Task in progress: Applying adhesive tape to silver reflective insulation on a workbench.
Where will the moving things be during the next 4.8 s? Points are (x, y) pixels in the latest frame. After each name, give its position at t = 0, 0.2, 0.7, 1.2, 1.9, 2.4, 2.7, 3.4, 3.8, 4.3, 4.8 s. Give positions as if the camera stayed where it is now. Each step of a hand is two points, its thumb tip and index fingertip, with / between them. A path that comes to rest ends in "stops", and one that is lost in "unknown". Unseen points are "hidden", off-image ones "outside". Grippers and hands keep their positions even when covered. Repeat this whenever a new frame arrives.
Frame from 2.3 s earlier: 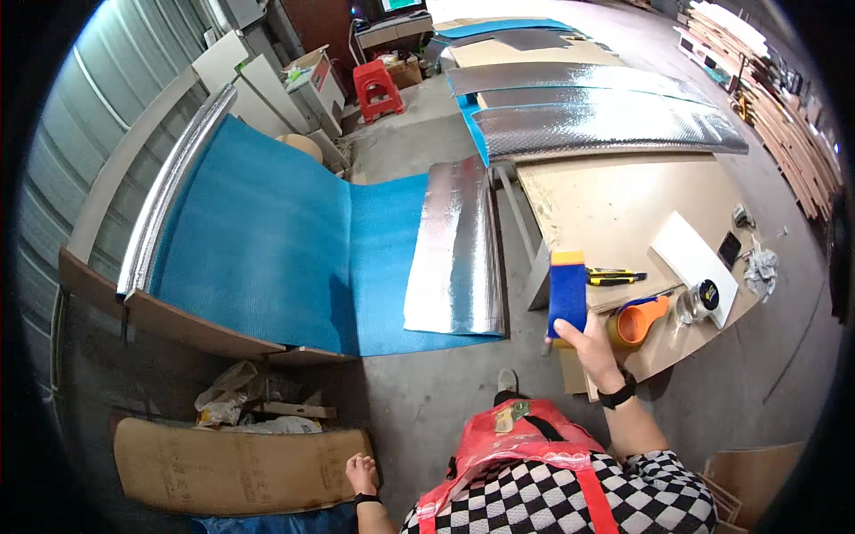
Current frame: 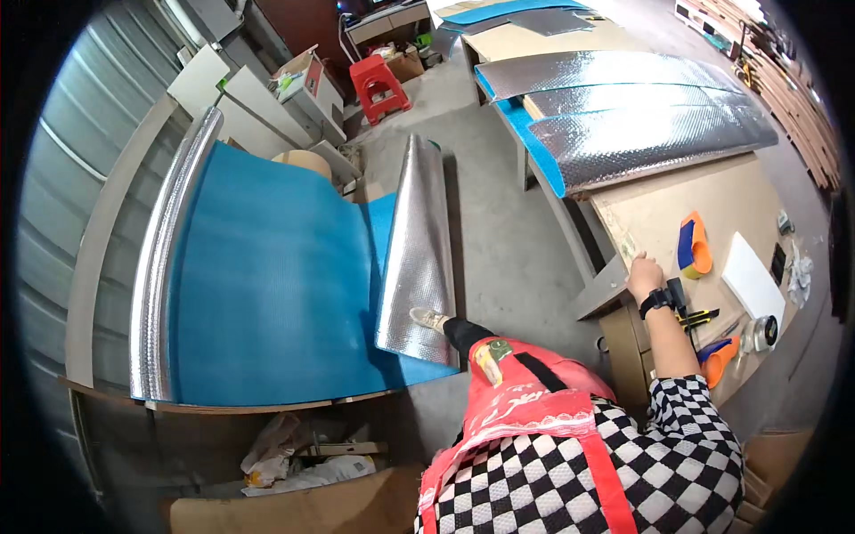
blue and orange tape dispenser: (693, 246) (693, 246) (693, 246) (693, 246) (697, 251) (699, 289) (682, 300) (587, 109) (571, 107) (565, 95) (615, 105)
left hand: (449, 443)/(450, 440) (436, 436)/(437, 432) (422, 444)/(421, 444) (439, 365)/(436, 364) (499, 143)/(504, 141) (531, 87)/(538, 84) (527, 95)/(534, 92) (569, 74)/(575, 79) (570, 58)/(584, 76) (567, 63)/(574, 83) (578, 65)/(576, 67)
right hand: (635, 278)/(649, 257) (639, 274)/(649, 259) (642, 272)/(649, 263) (637, 287)/(648, 272) (695, 259)/(717, 264) (691, 293)/(708, 297) (659, 296)/(667, 308) (569, 110)/(587, 117) (554, 106)/(573, 111) (551, 107)/(568, 111) (609, 101)/(620, 122)

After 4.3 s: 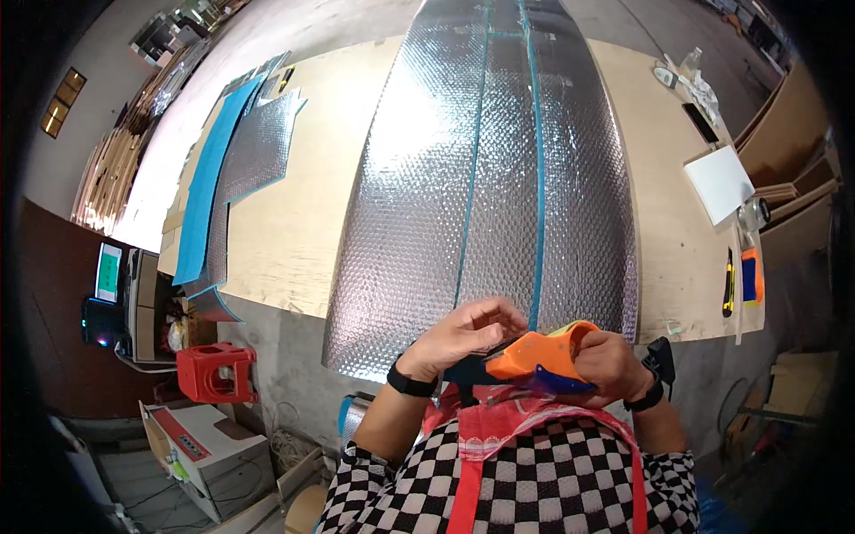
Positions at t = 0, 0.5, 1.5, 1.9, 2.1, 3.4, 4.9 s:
blue and orange tape dispenser: (545, 360) (579, 270) (547, 244) (572, 243) (643, 252) (589, 260) (623, 353)
left hand: (503, 327)/(521, 320) (411, 227)/(410, 233) (524, 324)/(521, 295) (580, 335)/(581, 289) (580, 334)/(580, 289) (462, 269)/(420, 234) (439, 266)/(423, 231)
right hand: (563, 401)/(581, 378) (599, 301)/(608, 288) (551, 250)/(565, 251) (586, 256)/(598, 256) (647, 266)/(655, 263) (601, 262)/(604, 248) (636, 371)/(615, 372)

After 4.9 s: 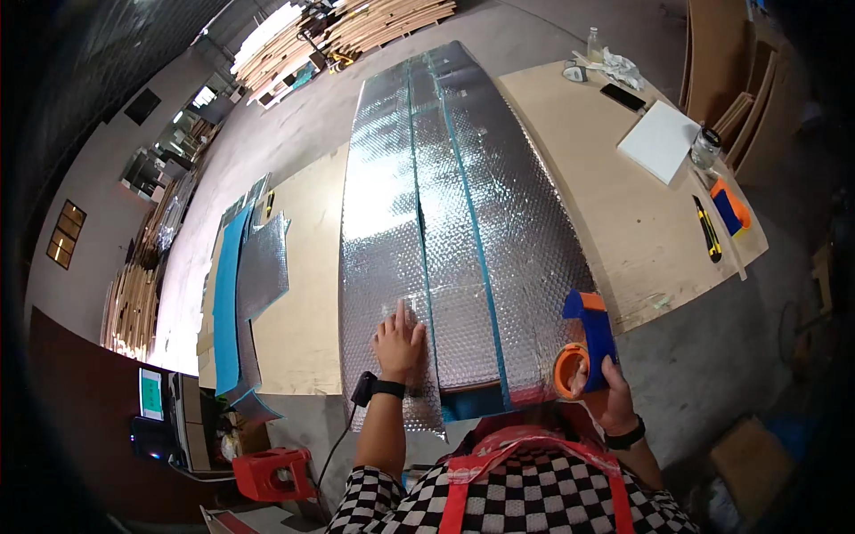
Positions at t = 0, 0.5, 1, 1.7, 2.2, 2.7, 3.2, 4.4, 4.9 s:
blue and orange tape dispenser: (585, 344) (584, 380) (450, 423) (449, 448) (463, 399) (480, 291) (479, 290) (514, 353) (513, 419)
left hand: (422, 327)/(400, 302) (419, 273)/(409, 259) (430, 275)/(423, 252) (441, 414)/(448, 417) (449, 210)/(450, 211) (470, 161)/(469, 161) (492, 211)/(495, 188) (508, 366)/(532, 333) (504, 371)/(527, 323)
right hand: (608, 356)/(585, 364) (583, 405)/(569, 398) (428, 450)/(448, 437) (429, 475)/(446, 464) (447, 423)/(469, 412) (467, 298)/(480, 307) (472, 296)/(478, 309) (487, 338)/(503, 347) (508, 423)/(520, 434)

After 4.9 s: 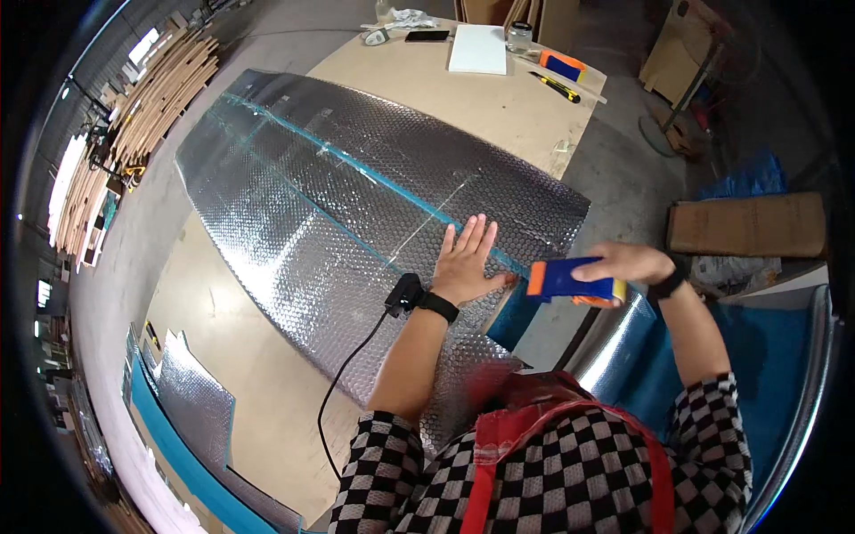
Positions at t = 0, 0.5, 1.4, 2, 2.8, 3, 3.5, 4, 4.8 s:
blue and orange tape dispenser: (574, 280) (611, 351) (512, 380) (424, 295) (438, 292) (510, 344) (531, 328) (533, 341) (608, 403)
left hand: (510, 277)/(494, 222) (537, 360)/(539, 324) (491, 342)/(496, 340) (302, 185)/(302, 182) (382, 235)/(370, 211) (416, 268)/(406, 239) (481, 312)/(474, 279) (492, 317)/(471, 272) (402, 257)/(376, 236)
right hand: (581, 279)/(587, 290) (640, 350)/(618, 355) (535, 425)/(534, 396) (416, 303)/(425, 301) (437, 299)/(445, 311) (516, 354)/(520, 361) (516, 317)/(532, 332) (528, 357)/(540, 342) (612, 407)/(620, 411)

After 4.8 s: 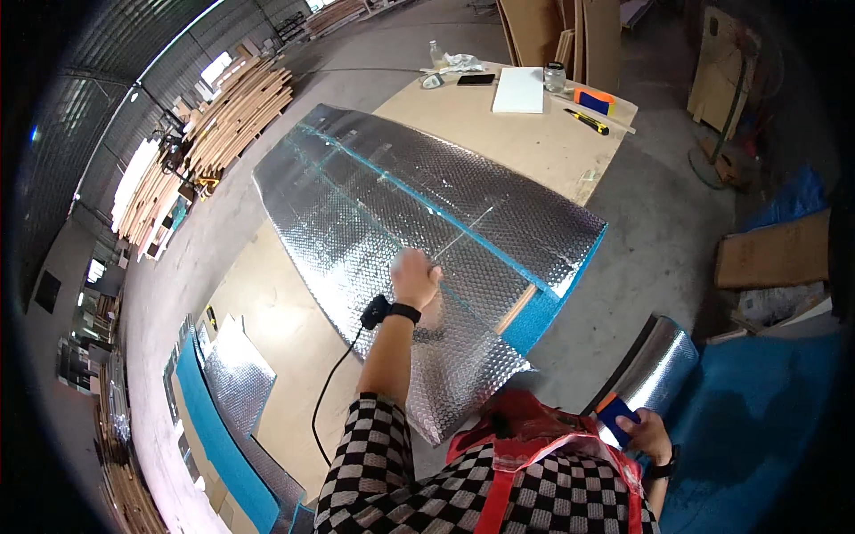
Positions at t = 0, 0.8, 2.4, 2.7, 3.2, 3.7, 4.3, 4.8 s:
blue and orange tape dispenser: (617, 419) (415, 317) (438, 314) stops
left hand: (439, 269)/(419, 251) (429, 437)/(424, 392) (423, 412)/(420, 393) (433, 418)/(424, 402) (426, 423)/(420, 416) (450, 398)/(448, 385) (446, 395)/(438, 392) (480, 446)/(475, 434)
right hand: (618, 420)/(628, 428) (470, 336)/(467, 303) (607, 363)/(603, 359) (620, 289)/(618, 283) (589, 241)/(576, 208) (593, 232)/(589, 229) (592, 236)/(589, 233) (634, 257)/(622, 247)

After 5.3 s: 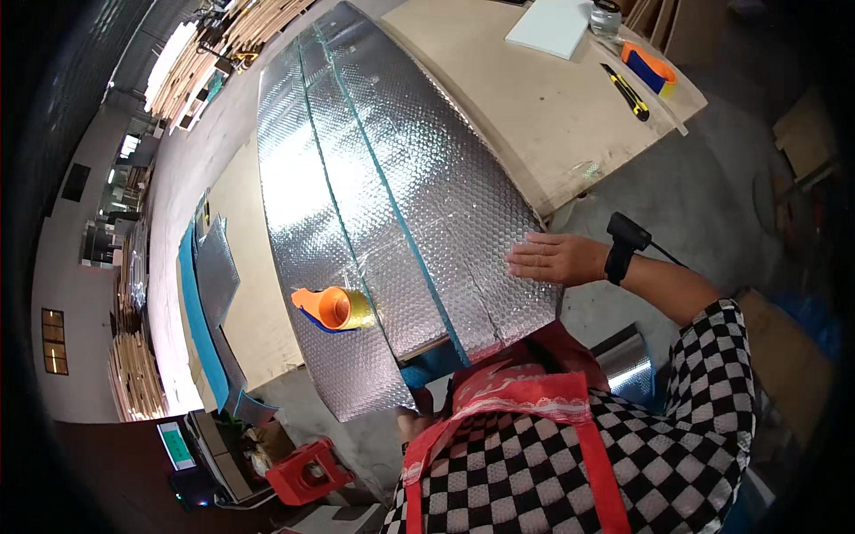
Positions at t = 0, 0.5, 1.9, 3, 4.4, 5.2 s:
panel wrapped in silver insulation: (381, 200) (384, 211) (380, 216) (392, 211) stops
left hand: (397, 398)/(406, 389) (423, 369)/(431, 362) (420, 373)/(428, 369) (389, 368)/(377, 351) (366, 380)/(312, 368) (356, 385)/(356, 383)
right hand: (543, 275)/(515, 272) (541, 293)/(519, 300) (495, 336)/(488, 327) (509, 325)/(503, 320) (520, 321)/(509, 317) (520, 321)/(509, 318)

